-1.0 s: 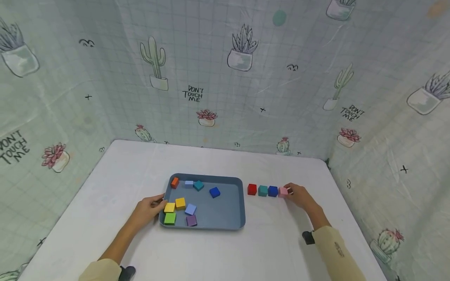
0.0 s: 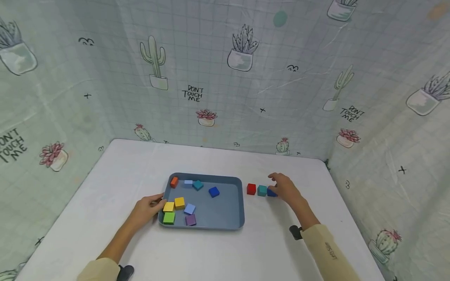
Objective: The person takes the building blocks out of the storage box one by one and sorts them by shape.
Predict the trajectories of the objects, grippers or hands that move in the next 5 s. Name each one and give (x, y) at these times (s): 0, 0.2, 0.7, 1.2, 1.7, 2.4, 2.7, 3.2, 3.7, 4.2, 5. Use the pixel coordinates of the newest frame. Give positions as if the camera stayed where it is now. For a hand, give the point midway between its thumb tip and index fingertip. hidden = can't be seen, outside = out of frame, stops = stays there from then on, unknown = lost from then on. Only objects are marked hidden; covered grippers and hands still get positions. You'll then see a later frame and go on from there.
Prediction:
right hand: (268, 184) (259, 183) (237, 186) (223, 188) (208, 194) (194, 201) (189, 203) (183, 205) (180, 205) (179, 205) (186, 199)

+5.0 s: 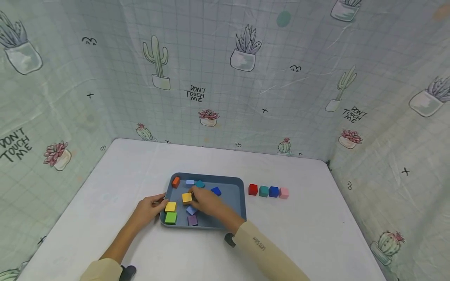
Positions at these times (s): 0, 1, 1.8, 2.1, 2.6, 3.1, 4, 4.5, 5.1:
yellow cube: (187, 198) (213, 190) (236, 183) (241, 183) (259, 180) (277, 178) (296, 189) (295, 197) (293, 195)
right hand: (188, 199) (215, 191) (237, 185) (242, 184) (259, 181) (279, 180) (297, 191) (297, 199) (295, 198)

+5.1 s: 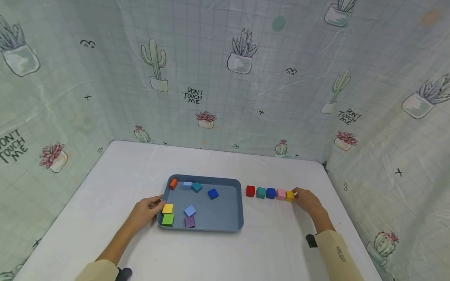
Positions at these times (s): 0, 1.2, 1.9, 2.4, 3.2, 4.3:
right hand: (292, 198) (269, 186) (239, 186) (228, 189) (214, 194) (215, 195)

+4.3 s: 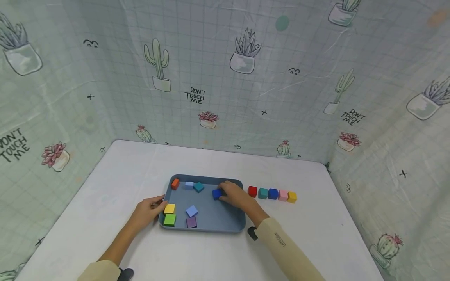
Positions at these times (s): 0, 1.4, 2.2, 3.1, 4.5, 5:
flat dark blue square block: (217, 194) (245, 191) (251, 205) (253, 213) hidden hidden
right hand: (217, 195) (246, 194) (252, 208) (252, 215) (232, 200) (218, 204)

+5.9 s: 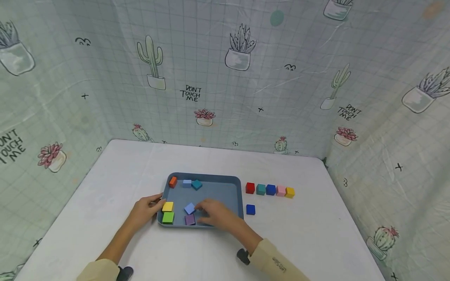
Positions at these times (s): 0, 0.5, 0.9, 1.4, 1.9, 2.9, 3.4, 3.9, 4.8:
flat purple square block: (190, 220) (190, 220) (190, 220) (190, 220) (194, 217) (206, 208) (215, 206) (223, 200) (240, 197)
right hand: (194, 217) (192, 221) (192, 221) (192, 221) (195, 218) (207, 210) (216, 208) (225, 202) (242, 200)

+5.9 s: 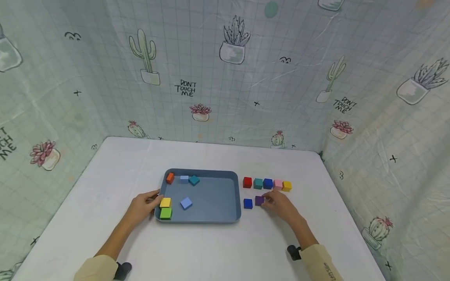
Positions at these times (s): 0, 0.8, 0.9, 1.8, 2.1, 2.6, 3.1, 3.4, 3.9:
right hand: (261, 203) (261, 201) (258, 198) (232, 192) (225, 192) (216, 194) (206, 197) (202, 197) (198, 199)

